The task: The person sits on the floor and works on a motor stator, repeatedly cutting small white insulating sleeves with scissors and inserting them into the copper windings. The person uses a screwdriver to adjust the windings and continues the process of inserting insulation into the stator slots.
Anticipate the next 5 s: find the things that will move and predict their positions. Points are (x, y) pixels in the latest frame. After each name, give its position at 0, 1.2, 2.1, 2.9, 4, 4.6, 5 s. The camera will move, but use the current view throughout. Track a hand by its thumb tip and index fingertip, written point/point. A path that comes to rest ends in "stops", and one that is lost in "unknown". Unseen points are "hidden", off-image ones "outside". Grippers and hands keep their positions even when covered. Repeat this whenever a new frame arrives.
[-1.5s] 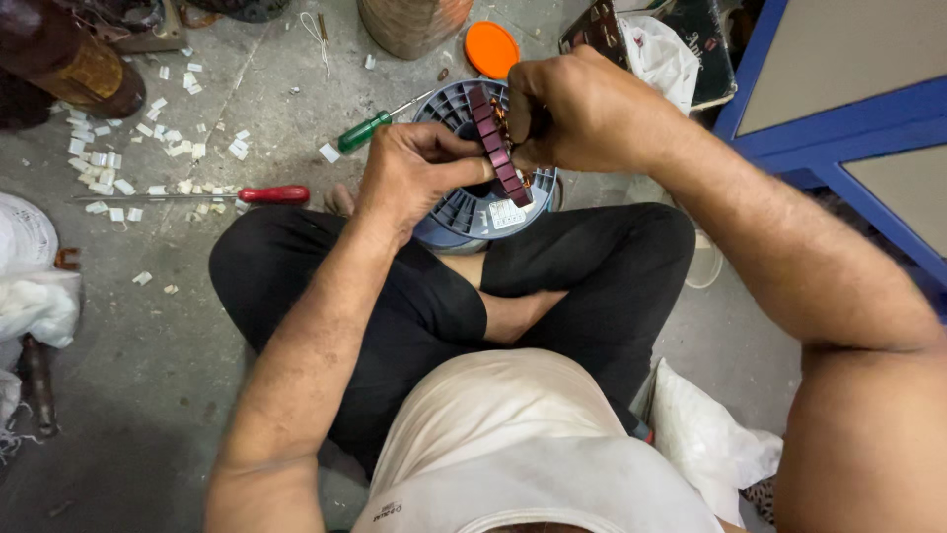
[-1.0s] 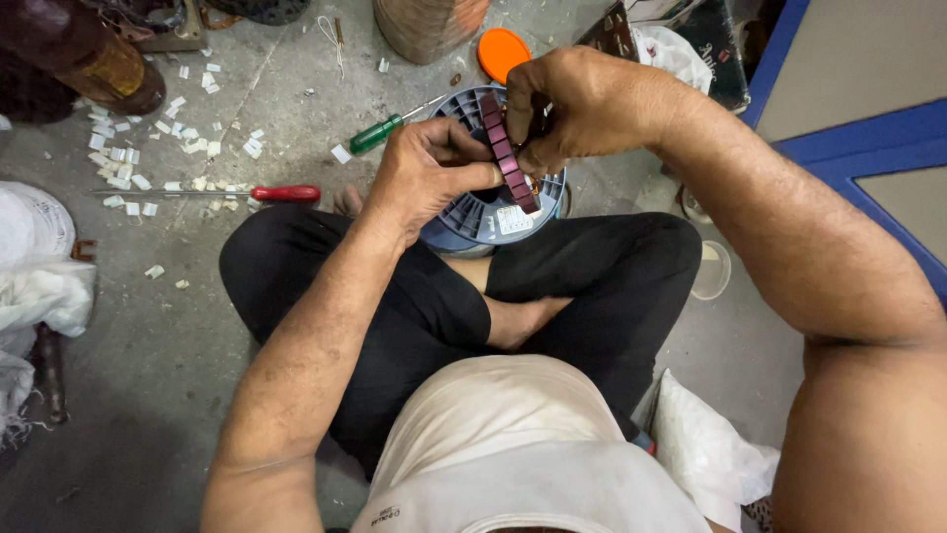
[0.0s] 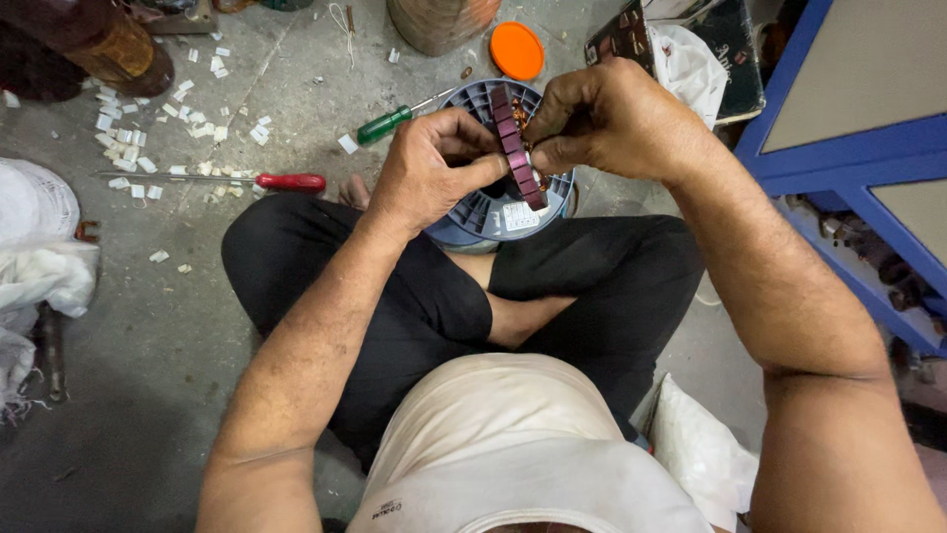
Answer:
purple motor stator with copper windings: (516, 147) (619, 151) (614, 154) (608, 179) (626, 166) (628, 167) (645, 154)
green-handled screwdriver: hidden hidden (569, 158) (625, 151) (665, 182) (688, 181) (686, 196)
left hand: (507, 164)/(492, 150) (605, 220)/(633, 56) (620, 223)/(611, 64) (586, 246)/(644, 109) (608, 176)/(643, 102) (607, 182)/(640, 110) (619, 178)/(656, 93)
right hand: (537, 165)/(534, 139) (549, 181)/(561, 171) (569, 172)/(578, 169) (614, 162)/(627, 142) (658, 179)/(726, 159) (680, 185)/(733, 167) (673, 182)/(736, 172)

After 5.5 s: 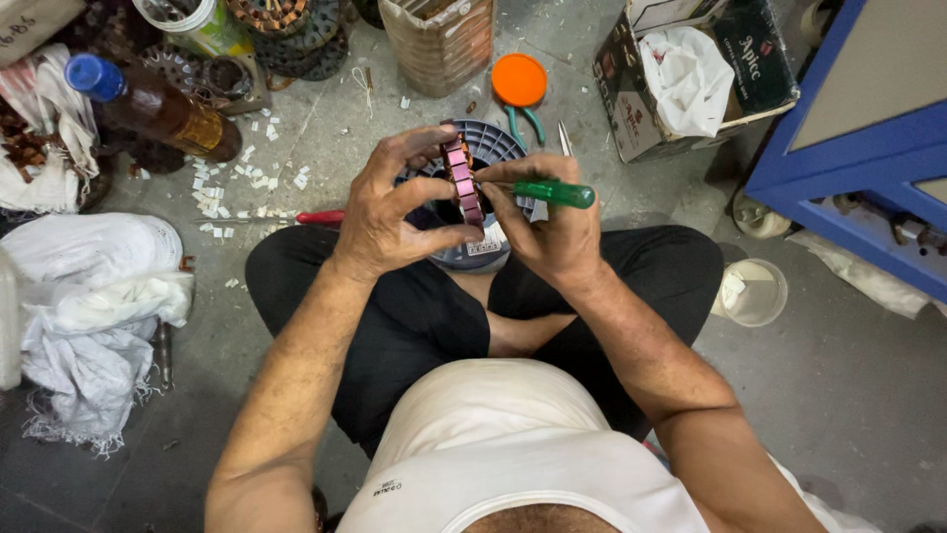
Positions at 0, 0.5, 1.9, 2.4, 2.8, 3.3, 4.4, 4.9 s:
purple motor stator with copper windings: (462, 178) (463, 182) (446, 181) (432, 177) (461, 176) stops
green-handled screwdriver: (536, 190) (556, 147) (706, 353) stops
left hand: (480, 240)/(457, 194) (482, 242)/(454, 203) (422, 204)/(408, 153) (436, 253)/(407, 129) (479, 243)/(433, 149) (457, 252)/(390, 137) (482, 289)/(479, 273) (515, 293)/(518, 271)
right hand: (491, 187)/(519, 164) (505, 174)/(538, 136) (773, 308)/(777, 305) (732, 279)/(739, 276) (715, 283)/(723, 276) (714, 284)/(721, 278) (712, 283)/(716, 283) (719, 288)/(733, 282)

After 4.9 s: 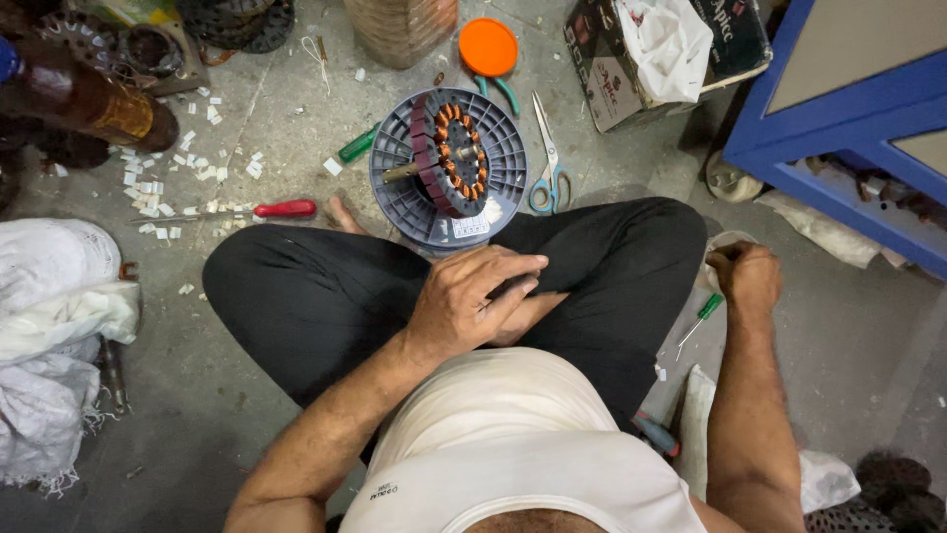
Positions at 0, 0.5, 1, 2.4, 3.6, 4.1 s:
blue-handled scissors: (550, 161) (550, 161) (550, 161) (559, 279) (522, 224) (487, 249)
small white insulating sleeve: hidden (660, 234) (545, 249) (550, 208) (468, 260) (453, 250)
left hand: (533, 286)/(538, 262) (582, 287)/(583, 250) (538, 260)/(539, 234) (547, 211)/(544, 195) (458, 271)/(455, 254) (444, 256)/(440, 240)
right hand: (708, 256)/(720, 249) (674, 247)/(679, 236) (563, 193)/(568, 179) (543, 348)/(558, 264) (520, 210)/(523, 190) (538, 202)/(538, 187)

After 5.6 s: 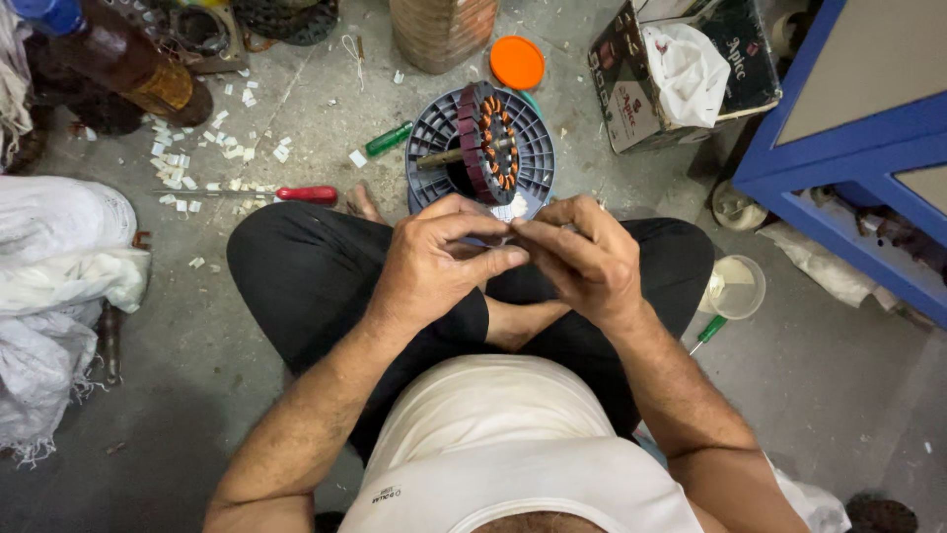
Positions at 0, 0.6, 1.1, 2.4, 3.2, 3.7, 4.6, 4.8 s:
small white insulating sleeve: (515, 227) (502, 232) (496, 231) (445, 131) (425, 130) (429, 129) (437, 129) (438, 129)
left hand: (515, 257)/(509, 229) (492, 244)/(493, 230) (487, 237)/(485, 225) (421, 145)/(424, 63) (408, 130)/(413, 63) (415, 130)/(417, 66) (414, 139)/(407, 126) (422, 141)/(420, 132)
right hand: (524, 240)/(523, 217) (512, 250)/(514, 232) (513, 241)/(510, 223) (458, 147)/(456, 125) (439, 153)/(433, 130) (439, 140)/(445, 122) (449, 128)/(453, 116) (449, 129)/(452, 121)

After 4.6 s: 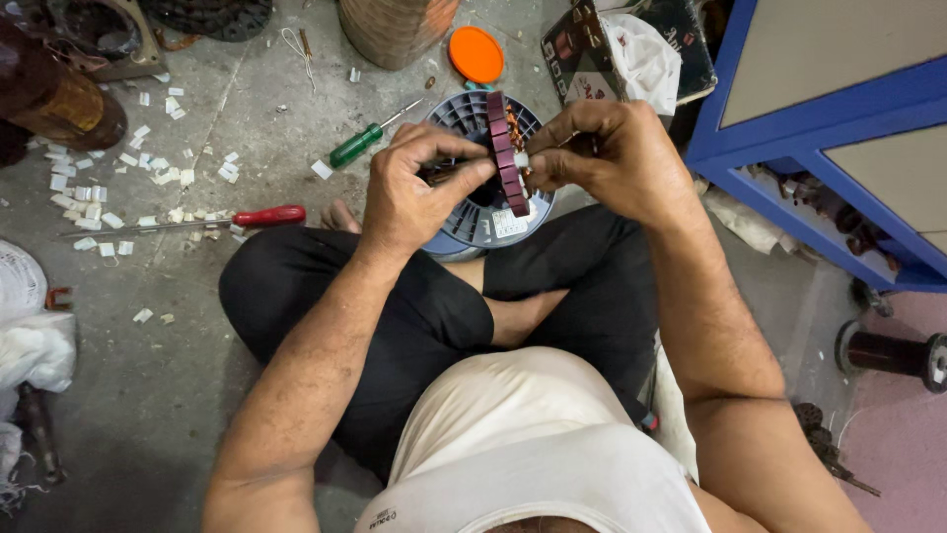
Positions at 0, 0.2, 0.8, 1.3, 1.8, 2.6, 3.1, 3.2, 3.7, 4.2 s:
purple motor stator with copper windings: (507, 154) (507, 153) (508, 152) (519, 158) (537, 153) (533, 157) (528, 156) stops
left hand: (486, 169)/(477, 156) (492, 171)/(486, 160) (494, 165)/(487, 155) (503, 170)/(499, 147) (565, 234)/(547, 78) (534, 195)/(540, 107) (522, 190)/(531, 108) (523, 189)/(529, 110) (520, 178)/(533, 107) (522, 182)/(529, 109)
right hand: (537, 159)/(536, 145) (535, 160)/(536, 151) (536, 166)/(540, 138) (558, 173)/(561, 133) (633, 222)/(638, 215) (577, 183)/(577, 164) (558, 171)/(558, 166) (557, 171)/(556, 169) (555, 159)/(556, 172) (572, 177)/(571, 174)

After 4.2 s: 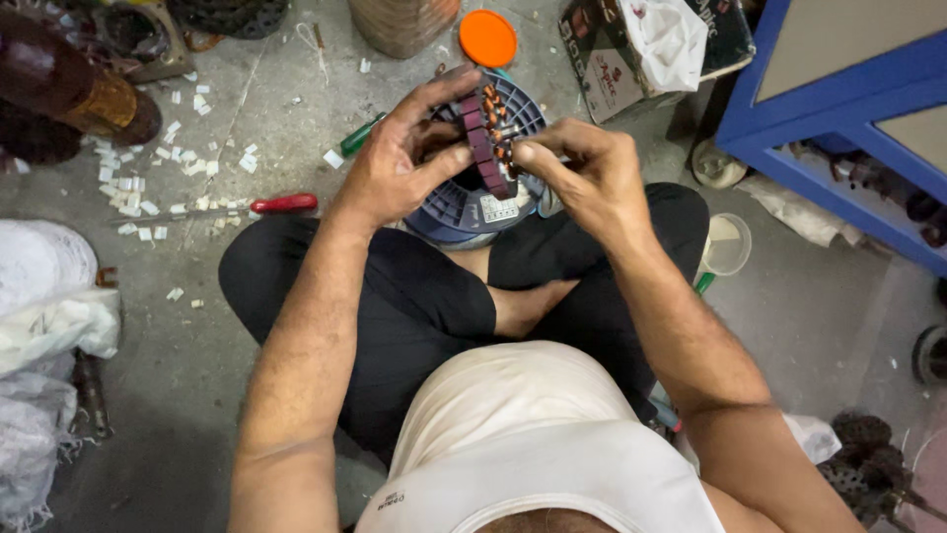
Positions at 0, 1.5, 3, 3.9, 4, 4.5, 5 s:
blue-handled scissors: (545, 200) (545, 200) (616, 212) (612, 262) (612, 259) (552, 191) (564, 204)
small white insulating sleeve: hidden hidden (601, 205) (628, 203) (625, 202) (581, 250) (541, 229)
left hand: (468, 159)/(468, 82) (561, 246)/(561, 228) (598, 213)/(595, 194) (625, 207)/(622, 189) (624, 206)/(620, 189) (578, 256)/(577, 223) (533, 235)/(530, 208)
right hand: (523, 153)/(526, 150) (727, 234)/(735, 228) (602, 278)/(602, 211) (598, 334)/(612, 256) (598, 329)/(610, 253) (555, 181)/(556, 163) (588, 204)/(588, 187)

